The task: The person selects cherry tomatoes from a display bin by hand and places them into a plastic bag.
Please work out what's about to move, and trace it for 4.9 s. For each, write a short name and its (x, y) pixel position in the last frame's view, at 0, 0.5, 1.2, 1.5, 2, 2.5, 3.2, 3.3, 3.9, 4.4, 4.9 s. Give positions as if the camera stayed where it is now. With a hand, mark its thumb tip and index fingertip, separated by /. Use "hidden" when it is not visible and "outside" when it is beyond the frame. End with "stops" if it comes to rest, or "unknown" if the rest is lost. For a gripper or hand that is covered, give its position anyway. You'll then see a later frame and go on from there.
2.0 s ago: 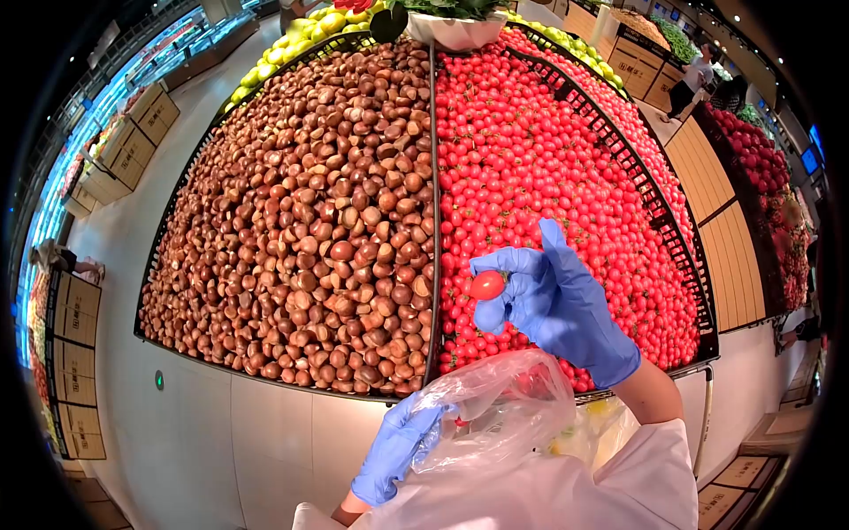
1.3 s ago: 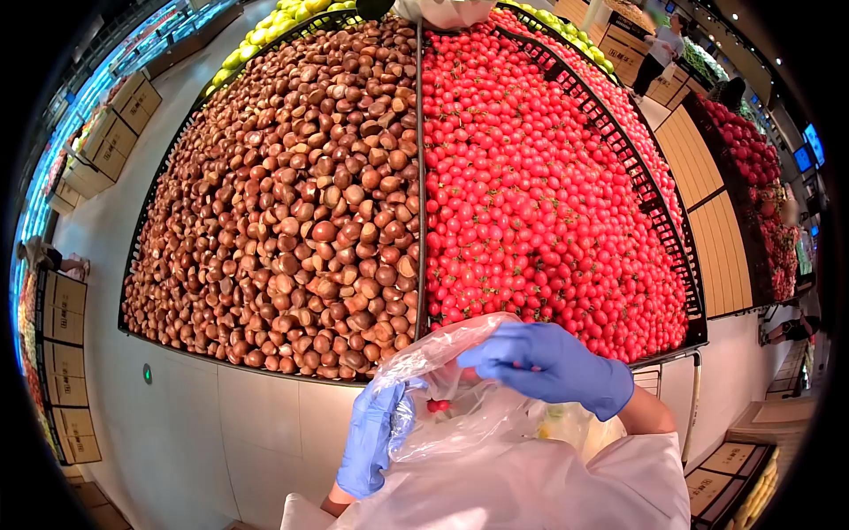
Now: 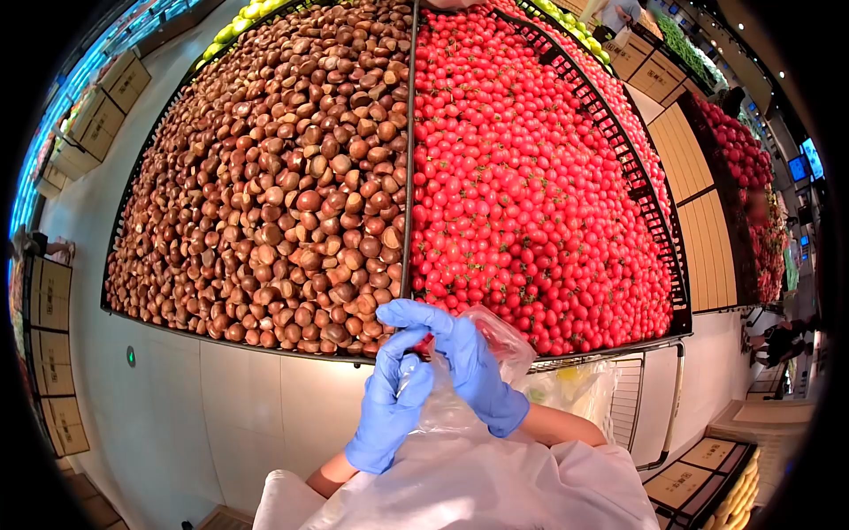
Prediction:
clear plastic bag: (458, 378) (475, 374) (389, 402) (392, 409) (407, 401) (452, 367) (456, 365) (455, 363) (454, 365) (452, 367) (442, 367)
left hand: (432, 370)/(424, 340) (440, 402)/(438, 364) (350, 395)/(345, 382) (358, 418)/(342, 394) (349, 415)/(359, 413) (392, 383)/(400, 383) (403, 372)/(409, 371) (403, 369)/(410, 369) (406, 368)/(412, 367) (403, 367)/(409, 369) (392, 366)/(399, 363)
right hand: (433, 332)/(398, 310) (429, 350)/(394, 344) (406, 391)/(380, 328) (399, 366)/(389, 345) (446, 237)/(436, 214) (456, 191)/(462, 180) (543, 148)/(546, 136) (510, 168)/(509, 151) (443, 226)/(443, 206) (459, 221)/(469, 213) (489, 245)/(490, 229)

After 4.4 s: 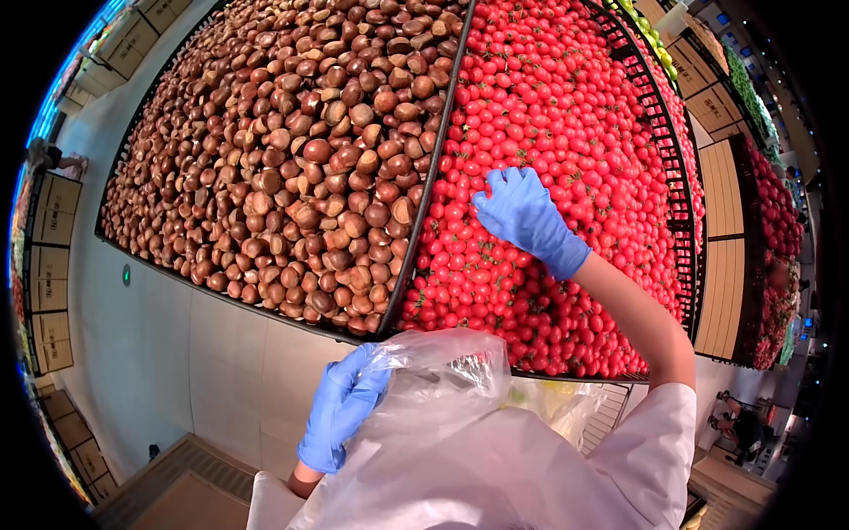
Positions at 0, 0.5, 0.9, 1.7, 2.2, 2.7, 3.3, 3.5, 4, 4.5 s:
left hand: (384, 367)/(391, 368) (372, 363)/(381, 359) (370, 354)/(381, 352) (382, 355)/(391, 355) (380, 354)/(389, 356) (377, 360)/(386, 355) (382, 350)/(392, 350) (384, 352)/(392, 351) (381, 361)/(389, 358) (387, 368)/(394, 359)
right hand: (485, 207)/(498, 201) (512, 241)/(517, 224) (589, 164)/(598, 155) (454, 238)/(454, 205) (458, 251)/(469, 225) (490, 259)/(496, 246) (577, 178)/(584, 169) (600, 146)/(615, 131) (429, 253)/(436, 218) (428, 271)/(430, 234)

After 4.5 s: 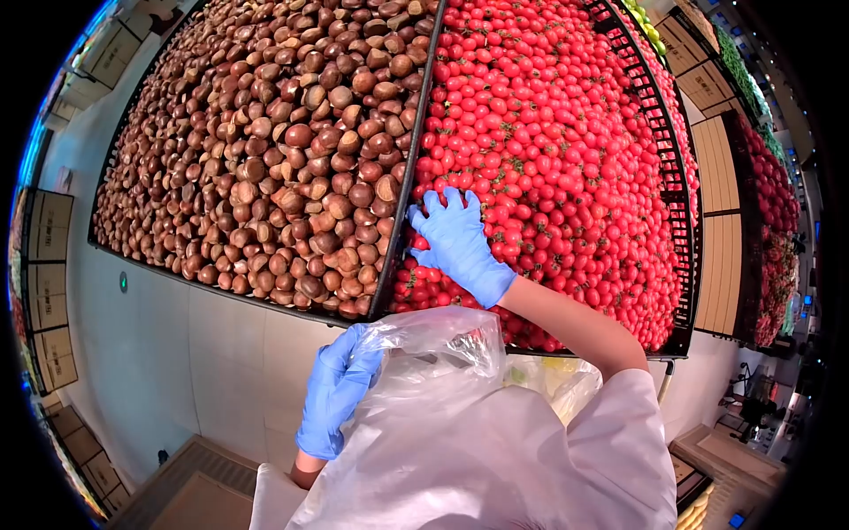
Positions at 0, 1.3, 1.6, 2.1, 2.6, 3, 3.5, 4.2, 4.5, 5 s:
clear plastic bag: (434, 356) (425, 360) (425, 359) (430, 359) (440, 358) (434, 359) (427, 359) (446, 373) (437, 373) (435, 368)
left hand: (376, 349)/(384, 339) (367, 352)/(374, 338) (368, 352)/(375, 343) (371, 357)/(375, 341) (367, 353)/(374, 347) (360, 350)/(369, 346) (357, 355)/(367, 351) (393, 387)/(393, 359) (385, 391)/(386, 364) (384, 380)/(380, 356)
right hand: (417, 250)/(417, 212) (429, 242)/(441, 217) (554, 119)/(577, 108) (472, 208)/(479, 193) (437, 284)/(435, 260) (448, 279)/(437, 269) (484, 219)/(481, 210) (441, 248)/(442, 231) (430, 259)/(416, 249) (487, 204)/(465, 201)

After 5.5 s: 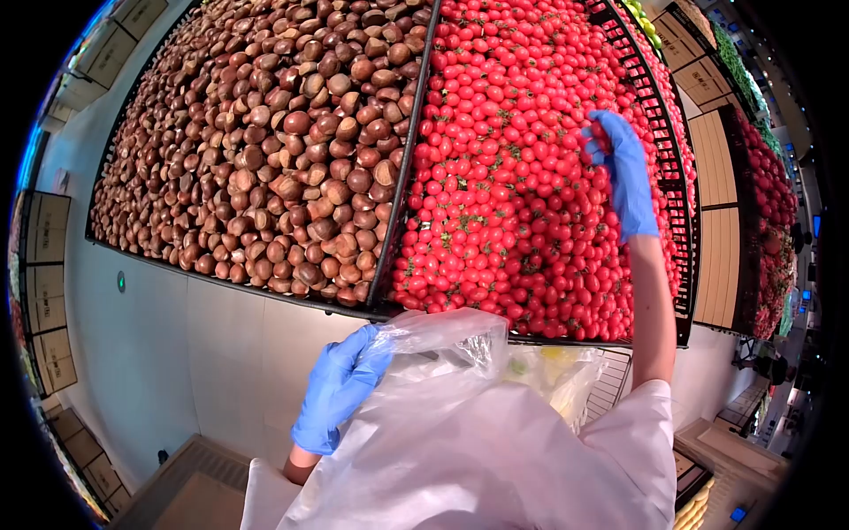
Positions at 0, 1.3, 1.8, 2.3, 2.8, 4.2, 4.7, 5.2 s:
left hand: (385, 357)/(383, 340) (397, 372)/(394, 348) (393, 367)/(394, 351) (394, 365)/(395, 346) (390, 365)/(384, 340) (389, 343)/(389, 343) (390, 355)/(382, 331) (399, 355)/(390, 328)
right hand: (603, 119)/(589, 117) (467, 252)/(470, 241) (439, 297)/(429, 274) (443, 289)/(446, 272) (445, 287)/(449, 273) (465, 221)/(476, 206) (630, 138)/(641, 126) (430, 170)/(438, 117)

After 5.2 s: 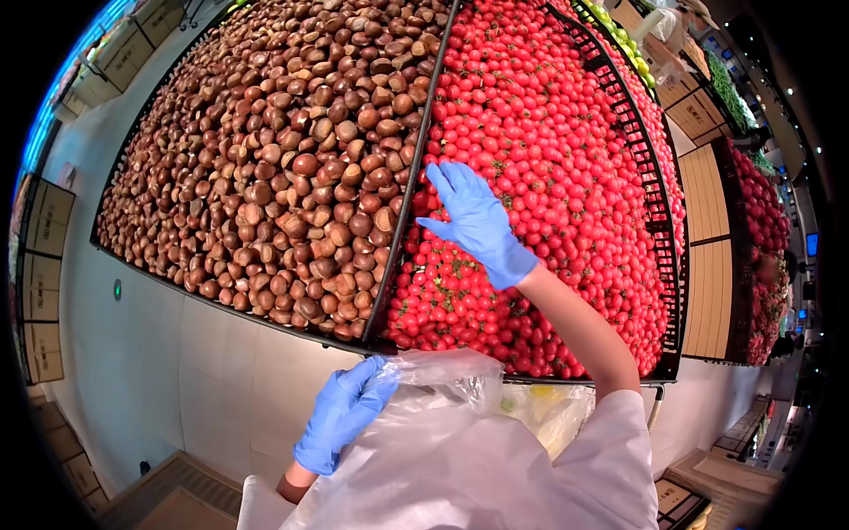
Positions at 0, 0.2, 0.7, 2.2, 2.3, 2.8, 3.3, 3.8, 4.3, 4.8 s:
clear plastic bag: (440, 386) (436, 386) (440, 385) (431, 376) (431, 376) (433, 377) (434, 381) (431, 382) (430, 384) (422, 386)
handful of cherry tomatoes: hidden hidden hidden (570, 176) (620, 156) hidden hidden hidden hidden hidden
left hand: (390, 388)/(384, 363) (387, 390)/(382, 365) (390, 388)/(385, 363) (382, 372)/(381, 364) (383, 375)/(380, 361) (384, 377)/(379, 353) (385, 382)/(380, 362) (379, 385)/(374, 362) (377, 384)/(374, 369) (372, 388)/(367, 370)
right hand: (427, 218)/(436, 167) (415, 212)/(427, 159) (419, 222)/(424, 176) (572, 140)/(567, 148) (609, 151)/(612, 149) (574, 172)/(586, 155) (423, 255)/(417, 233) (437, 256)/(426, 240) (440, 261)/(437, 247) (483, 212)/(489, 215)

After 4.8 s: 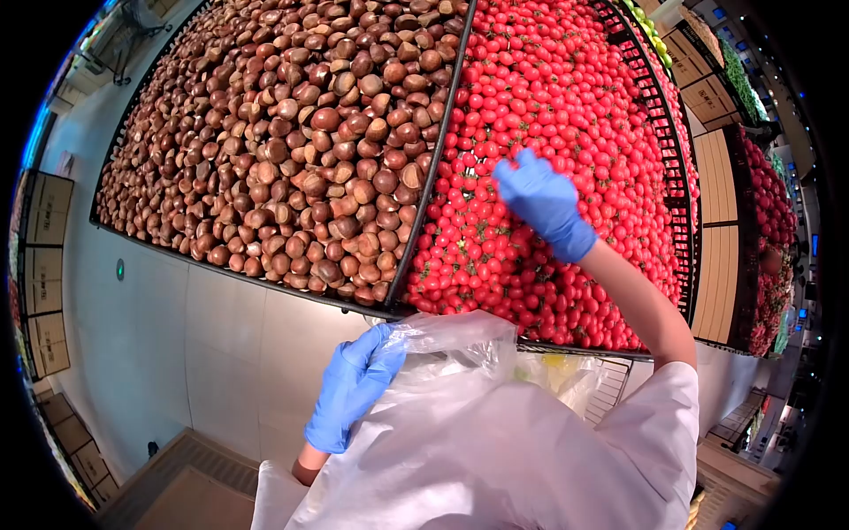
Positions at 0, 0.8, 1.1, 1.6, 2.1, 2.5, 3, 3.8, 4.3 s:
left hand: (399, 355)/(392, 336) (412, 356)/(408, 330) (413, 357)/(408, 330) (405, 352)/(398, 329) (413, 347)/(405, 325) (410, 346)/(407, 334) (407, 347)/(401, 329) (400, 340)/(401, 335) (407, 339)/(405, 328)
right hand: (513, 173)/(519, 176) (561, 171)/(574, 157) (439, 243)/(438, 214) (463, 232)/(461, 227) (459, 240)/(467, 232) (493, 218)/(509, 211) (638, 171)/(648, 172) (519, 497)/(548, 468) outside/(552, 516)

